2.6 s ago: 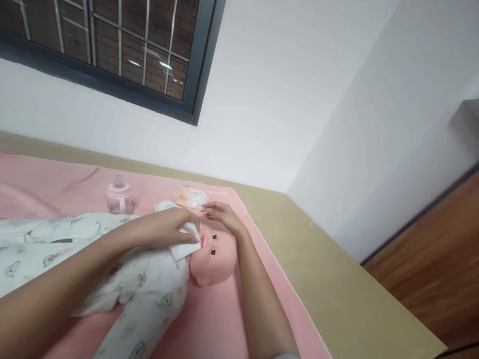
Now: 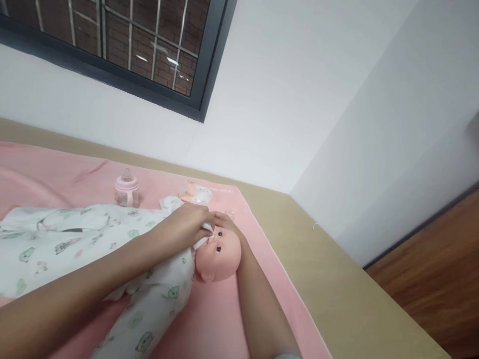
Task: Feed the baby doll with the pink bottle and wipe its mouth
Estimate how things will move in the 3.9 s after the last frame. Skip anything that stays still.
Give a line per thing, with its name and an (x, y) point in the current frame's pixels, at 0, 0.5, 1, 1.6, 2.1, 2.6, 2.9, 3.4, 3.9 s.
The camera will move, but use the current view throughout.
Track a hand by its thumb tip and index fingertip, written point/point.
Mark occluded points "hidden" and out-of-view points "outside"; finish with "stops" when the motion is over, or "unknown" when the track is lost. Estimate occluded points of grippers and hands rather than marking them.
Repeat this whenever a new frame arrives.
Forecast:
white folded wipe: (202, 236) (201, 230) (196, 242) (195, 233) (200, 231) (203, 235) (203, 235) (189, 216) (189, 205)
left hand: (205, 230)/(211, 238) (205, 224)/(208, 228) (199, 238)/(205, 244) (197, 229)/(201, 234) (198, 227)/(203, 234) (206, 230)/(209, 238) (204, 229)/(210, 235) (197, 206)/(196, 209) (189, 191)/(189, 187)

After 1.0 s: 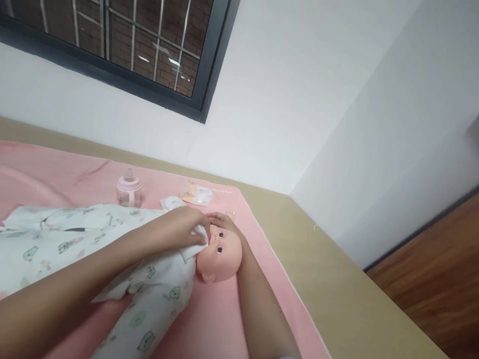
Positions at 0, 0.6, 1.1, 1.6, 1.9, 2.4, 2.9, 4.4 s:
white folded wipe: (197, 242) (195, 234) (200, 232) (203, 236) (204, 236) (190, 216) (190, 205) (199, 202)
left hand: (200, 239)/(206, 245) (198, 230)/(202, 235) (199, 228)/(204, 234) (207, 231)/(210, 238) (205, 230)/(211, 236) (198, 206)/(197, 210) (190, 191)/(190, 188) (96, 186)/(111, 177)

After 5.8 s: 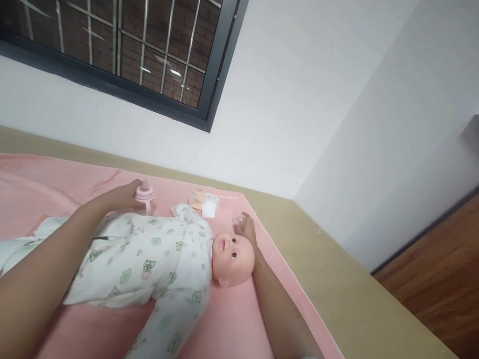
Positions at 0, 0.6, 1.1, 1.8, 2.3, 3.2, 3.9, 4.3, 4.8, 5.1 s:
pink baby bottle: (144, 198) (160, 183) (210, 204) (216, 203) (247, 200) (245, 217) stops
clear bottle cap: (239, 221) (249, 204) (234, 192) (230, 193) (260, 191) (251, 206) stops
left hand: (144, 204)/(143, 194) (165, 189)/(164, 172) (211, 215)/(214, 198) (215, 222)/(222, 190) (142, 194)/(155, 188) (126, 203)/(137, 199) (129, 202)/(137, 200) (133, 197)/(136, 197) (133, 202)/(136, 198) (133, 203)/(137, 199)
right hand: (237, 227)/(243, 213) (243, 206)/(251, 197) (227, 204)/(237, 181) (209, 215)/(232, 179) (246, 198)/(267, 180) (244, 217)/(257, 198) (269, 213)/(274, 207) (272, 219)/(275, 215) (258, 209)/(263, 200) (250, 210)/(258, 199)

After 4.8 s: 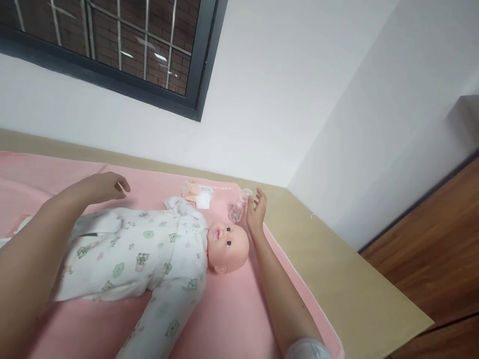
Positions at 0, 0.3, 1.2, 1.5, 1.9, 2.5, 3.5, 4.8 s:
pink baby bottle: (239, 207) (239, 207) (239, 208) (239, 208) (240, 208) (231, 189) (144, 185) (127, 191)
clear bottle cap: (246, 195) (247, 195) (246, 196) (247, 195) (248, 197) (245, 175) (247, 203) (241, 212)
left hand: (122, 197)/(126, 193) (123, 198)/(127, 194) (139, 193)/(129, 193) (139, 192)/(129, 193) (148, 188)/(141, 189) (214, 200)/(206, 169) (147, 191)/(143, 170) (138, 177)/(115, 154)
right hand: (252, 198)/(257, 189) (244, 199)/(252, 188) (241, 205)/(250, 189) (241, 205)/(250, 189) (240, 206)/(250, 191) (231, 191)/(251, 166) (238, 206)/(246, 194) (238, 212)/(245, 204)

